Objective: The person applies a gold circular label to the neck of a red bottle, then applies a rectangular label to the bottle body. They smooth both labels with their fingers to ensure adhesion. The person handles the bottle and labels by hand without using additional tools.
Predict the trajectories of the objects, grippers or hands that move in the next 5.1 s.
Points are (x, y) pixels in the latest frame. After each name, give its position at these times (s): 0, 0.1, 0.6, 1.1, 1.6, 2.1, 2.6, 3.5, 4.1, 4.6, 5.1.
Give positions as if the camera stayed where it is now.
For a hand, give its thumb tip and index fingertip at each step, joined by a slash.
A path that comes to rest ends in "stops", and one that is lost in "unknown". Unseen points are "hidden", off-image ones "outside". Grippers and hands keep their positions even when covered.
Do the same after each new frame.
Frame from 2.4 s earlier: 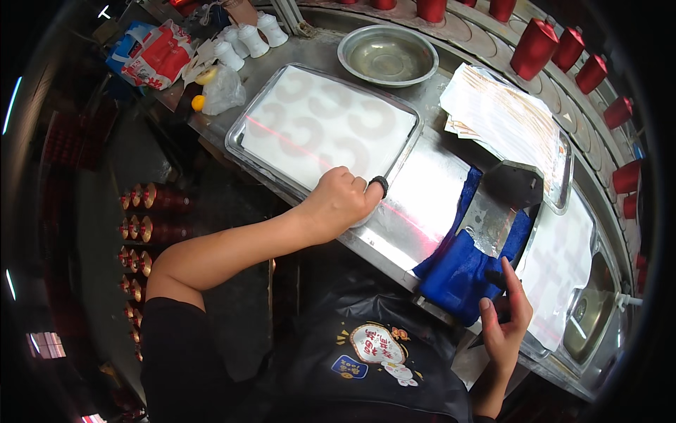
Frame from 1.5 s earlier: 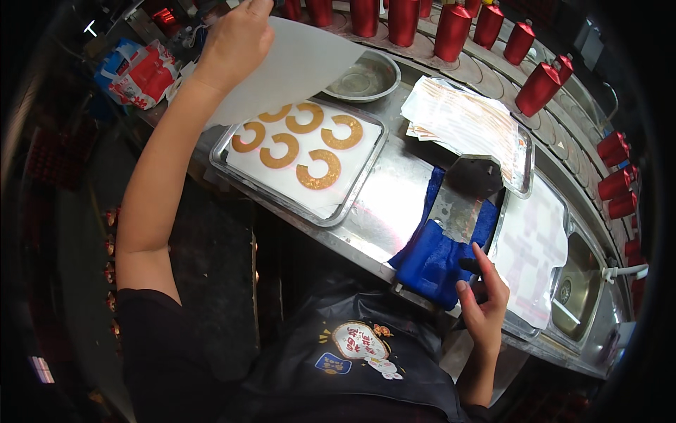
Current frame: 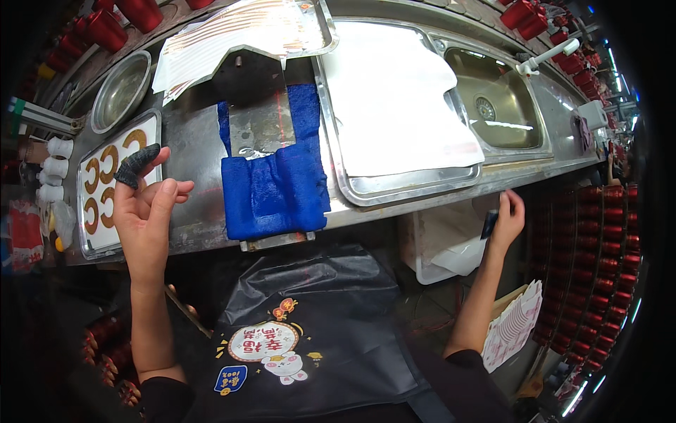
red bottle: hidden hidden hidden hidden hidden outside outside outside outside outside (347, 46)
dark blue scraper: (489, 225) (458, 204) (463, 173) (467, 138) (469, 103) (515, 44) (593, 247) (495, 160) outside (462, 3) (433, 97)
white translucent cover sheet: (393, 97) (393, 97) (391, 97) (390, 93) (413, 91) (454, 31) (549, 188) hidden hidden hidden hidden
left hand: (166, 182)/(155, 151) (162, 184)/(152, 156) (181, 201)/(174, 174) (186, 196)/(180, 170) (184, 195)/(174, 172) (173, 202)/(164, 181) (173, 192)/(173, 173) (132, 98)/(129, 94) (140, 144)/(132, 131) (125, 171)/(120, 161) (248, 85)/(262, 75)
right hand: (503, 196)/(504, 192) (460, 167)/(463, 158) (368, 176)/(371, 171) (369, 181)/(372, 177) (457, 60)/(452, 63) (537, 8)/(540, 8) (620, 236)/(621, 235) (517, 121)/(527, 105) outside outside (438, 20)/(394, 28)

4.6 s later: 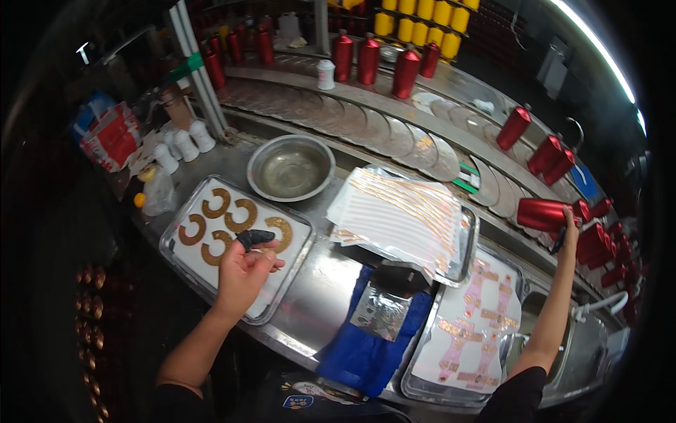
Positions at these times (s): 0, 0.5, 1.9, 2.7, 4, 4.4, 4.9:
red bottle: (546, 215) (480, 319) (318, 300) stops
gold C-shaped label: (215, 202) (215, 202) (215, 202) (211, 196) (266, 359) (340, 313) (345, 307)
dark blue scraper: (558, 242) (497, 342) (403, 334) (405, 338) (295, 408) hidden hidden
left hand: (269, 254)/(267, 239) (419, 306)/(421, 289) (216, 218)/(201, 211) (203, 201)/(187, 199) (239, 342)/(223, 300) (305, 315)/(291, 294) (324, 309)/(315, 268)
right hand: (566, 207)/(562, 207) (532, 289)/(505, 291) (379, 335)/(406, 285) (389, 334)/(404, 298) (281, 364)/(286, 335) (372, 317)/(364, 285) (348, 319)/(357, 262)

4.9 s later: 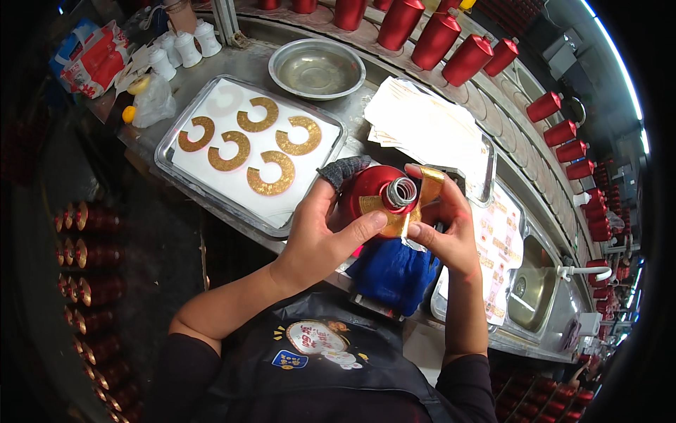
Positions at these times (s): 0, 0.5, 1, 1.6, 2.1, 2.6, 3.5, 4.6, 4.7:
red bottle: (376, 201) (377, 199) (378, 200) (377, 200) (377, 199) (378, 199) (372, 199) (366, 220) (366, 220)
gold C-shaped label: (401, 216) (398, 215) (396, 217) (391, 219) (387, 220) (388, 219) (387, 208) (365, 228) (364, 229)
left hand: (382, 217)/(365, 170) (379, 221)/(359, 169) (370, 214)/(356, 169) (370, 210)/(354, 182) (370, 216)/(347, 193) (384, 221)/(352, 192) (377, 258)/(370, 229) (368, 266)/(367, 181) (365, 266)/(370, 181)
right hand: (403, 231)/(409, 169) (412, 225)/(412, 163) (403, 224)/(409, 167) (405, 219)/(410, 167) (406, 213)/(408, 163) (397, 225)/(409, 162) (397, 211)/(410, 149) (387, 228)/(405, 151) (390, 226)/(406, 152)

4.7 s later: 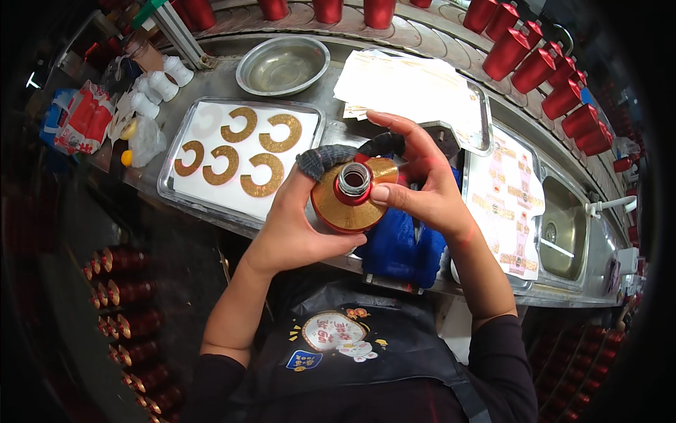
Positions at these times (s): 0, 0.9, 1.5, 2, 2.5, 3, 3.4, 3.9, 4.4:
red bottle: (348, 197) (344, 200) (339, 204) stops
dark blue scraper: hidden (402, 249) (397, 262) (392, 253) (394, 265) (395, 256) (401, 259) (411, 226) (398, 226)
left hand: (361, 244)/(345, 157) (344, 215)/(341, 155) (337, 226)/(338, 165) (348, 226)/(342, 167) (356, 235)/(337, 163) (334, 227)/(327, 170) (348, 229)/(336, 163) (347, 225)/(326, 158) (322, 209)/(321, 163)
right hand: (372, 196)/(374, 118) (371, 205)/(376, 167) (369, 221)/(380, 205) (376, 201)/(381, 189) (361, 224)/(371, 181) (358, 214)/(367, 181) (368, 214)/(376, 185) (372, 179)/(370, 172) (357, 175)/(354, 171)

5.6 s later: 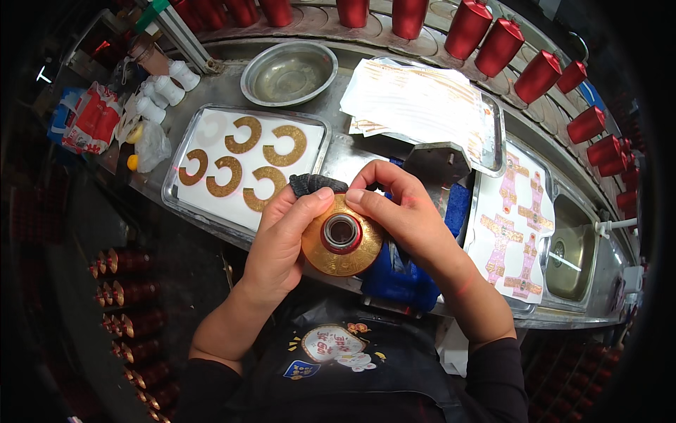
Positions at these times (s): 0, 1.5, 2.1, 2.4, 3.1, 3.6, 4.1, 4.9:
red bottle: (341, 234) (340, 231) (340, 231) (341, 232) (345, 232) (345, 235) (347, 233) (358, 223)
gold C-shaped label: (341, 237) (342, 233) (343, 234) (343, 234) (347, 234) (346, 237) (350, 234) (361, 221)
dark blue scraper: (394, 254) (405, 278) (405, 268) (410, 261) (417, 211) (419, 231) (369, 272) (361, 281)
left hand: (320, 194)/(333, 185) (332, 257)/(325, 193) (344, 260)/(326, 193) (350, 256)/(330, 193) (357, 251)/(340, 202) (359, 282)/(338, 196) (361, 272)/(345, 199) (386, 253)/(333, 195)
right hand: (349, 196)/(352, 199) (376, 237)/(365, 201) (377, 231)/(380, 235) (397, 213)/(392, 222) (401, 198)/(410, 174) (406, 237)/(411, 229) (382, 305)/(366, 295) (385, 288)/(367, 286)

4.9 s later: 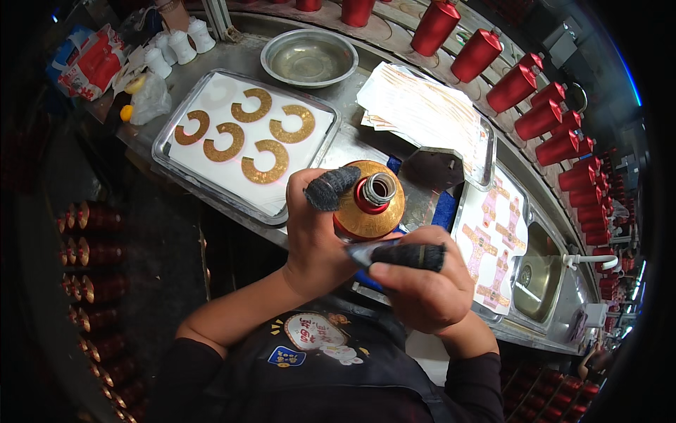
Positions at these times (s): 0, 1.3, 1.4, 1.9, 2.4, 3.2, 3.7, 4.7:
red bottle: (365, 204) (368, 202) (363, 204) (362, 203) (357, 204) (360, 212) (364, 221) (379, 210)
gold C-shaped label: (369, 203) (371, 202) (366, 202) (364, 203) (358, 205) (364, 211) (370, 222) (385, 210)
dark blue scraper: (372, 255) (386, 234) (382, 231) (340, 260) (391, 248) (414, 222) (410, 176) (438, 213)
left hand: (384, 239)/(350, 173) (381, 242)/(361, 167) (380, 246)/(362, 164) (376, 233)/(343, 178) (379, 241)/(346, 179) (370, 258)/(365, 181) (356, 268)/(374, 180) (384, 256)/(376, 183)
right hand: (390, 267)/(383, 257) (392, 251)/(391, 235) (392, 250)/(391, 234) (351, 276)/(345, 262) (387, 248)/(396, 233) (408, 215)/(418, 198) (398, 159)/(404, 143) (418, 217)/(427, 205)

